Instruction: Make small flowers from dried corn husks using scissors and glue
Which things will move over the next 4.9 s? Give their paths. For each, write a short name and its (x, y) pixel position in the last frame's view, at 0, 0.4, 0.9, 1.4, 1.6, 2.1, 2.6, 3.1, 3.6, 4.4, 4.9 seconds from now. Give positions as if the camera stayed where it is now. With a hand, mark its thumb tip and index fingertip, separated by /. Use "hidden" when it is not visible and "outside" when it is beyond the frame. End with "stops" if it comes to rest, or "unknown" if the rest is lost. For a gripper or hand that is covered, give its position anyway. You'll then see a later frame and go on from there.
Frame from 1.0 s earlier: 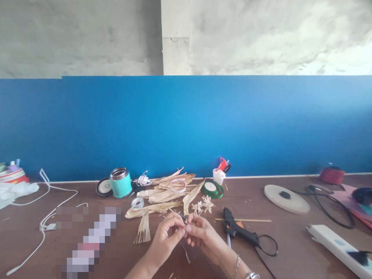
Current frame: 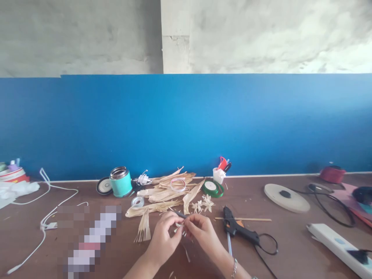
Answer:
right hand: (183, 219)/(185, 229) (187, 232)/(177, 221) (192, 224)/(186, 225) (186, 228)/(185, 222) (186, 228)/(184, 221) (187, 226)/(184, 223) (189, 224)/(186, 224) (189, 223)/(187, 229) (187, 227)/(182, 227) (186, 224)/(184, 226) (190, 223)/(187, 228)

